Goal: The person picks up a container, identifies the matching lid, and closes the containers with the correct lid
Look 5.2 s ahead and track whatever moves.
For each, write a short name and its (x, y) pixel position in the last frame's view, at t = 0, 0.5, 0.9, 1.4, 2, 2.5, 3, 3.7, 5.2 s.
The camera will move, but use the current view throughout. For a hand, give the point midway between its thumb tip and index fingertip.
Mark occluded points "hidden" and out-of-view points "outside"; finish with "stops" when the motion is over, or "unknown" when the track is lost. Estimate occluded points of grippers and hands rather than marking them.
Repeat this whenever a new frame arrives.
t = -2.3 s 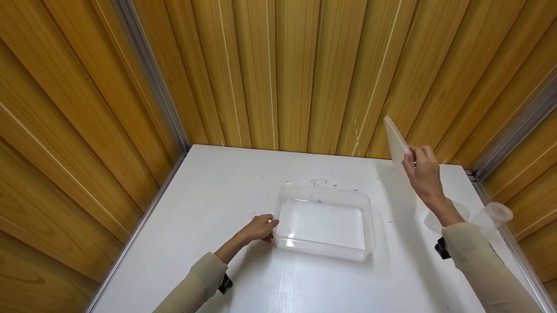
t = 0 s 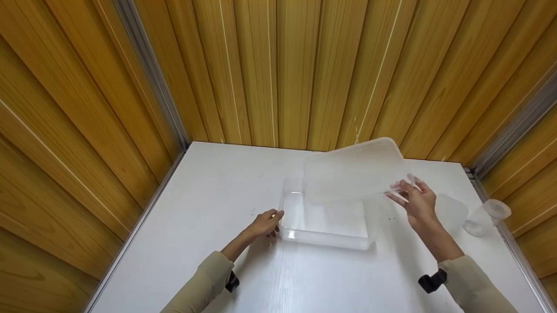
large translucent rectangular lid: (355, 171) (333, 195) (328, 201) (329, 206) stops
left hand: (288, 218) (286, 204) stops
right hand: (408, 181) (388, 205) (377, 216) (379, 223) (382, 232) (382, 236) (384, 204) (363, 191) (304, 189)

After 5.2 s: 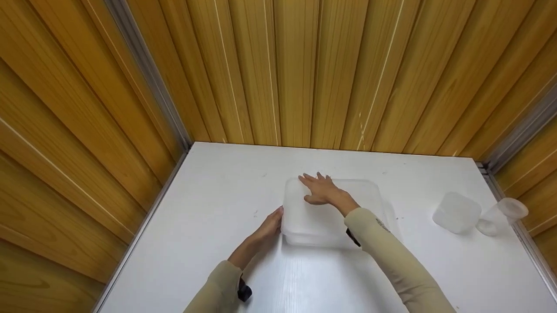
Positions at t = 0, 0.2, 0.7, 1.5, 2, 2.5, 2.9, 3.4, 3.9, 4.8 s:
left hand: (289, 208) (290, 207) (290, 208) (290, 210) (290, 204) (295, 184) (291, 190) (287, 208) (300, 221) (306, 230)
right hand: (307, 189) (302, 190) (302, 193) (318, 216) (318, 216) (317, 219) (320, 220) (364, 202) (372, 201) (368, 199)

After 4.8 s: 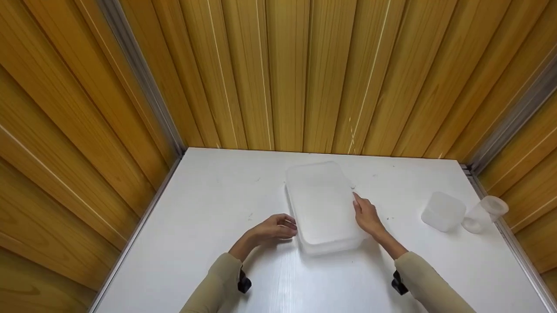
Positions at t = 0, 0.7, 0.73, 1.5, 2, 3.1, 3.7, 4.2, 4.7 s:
large clear rectangular plastic container: (324, 210) (321, 214) (321, 213) (314, 215) (309, 215) (310, 215) (315, 215) (317, 214) (319, 210)
large translucent rectangular lid: (324, 202) (321, 207) (321, 207) (314, 209) (309, 209) (310, 209) (315, 208) (317, 207) (319, 203)
left hand: (300, 231) (283, 199) (283, 198) (275, 204) (272, 207) (275, 212) (276, 216) (281, 214) (284, 216)
right hand: (359, 200) (363, 201) (363, 201) (348, 198) (340, 203) (328, 214) (342, 221) (349, 222) (350, 215)

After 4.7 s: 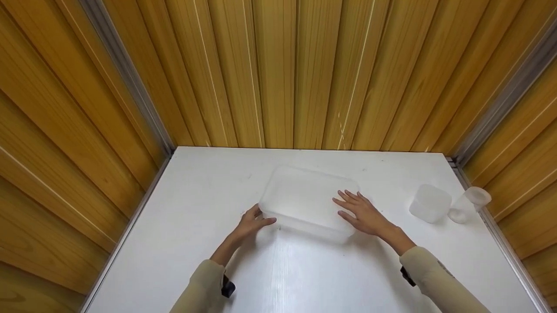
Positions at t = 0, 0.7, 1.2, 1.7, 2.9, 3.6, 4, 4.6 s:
large clear rectangular plastic container: (310, 205) (310, 206) (310, 205) (314, 200) (319, 191) (309, 180) (311, 176) (312, 164)
large translucent rectangular lid: (310, 198) (310, 199) (311, 198) (314, 192) (320, 183) (309, 173) (311, 169) (312, 158)
left hand: (275, 212) (275, 209) (278, 208) (282, 208) (291, 198) (280, 188) (285, 184) (287, 178)
right hand: (341, 209) (364, 214) (375, 216) (378, 218) (383, 224) (384, 219) stops

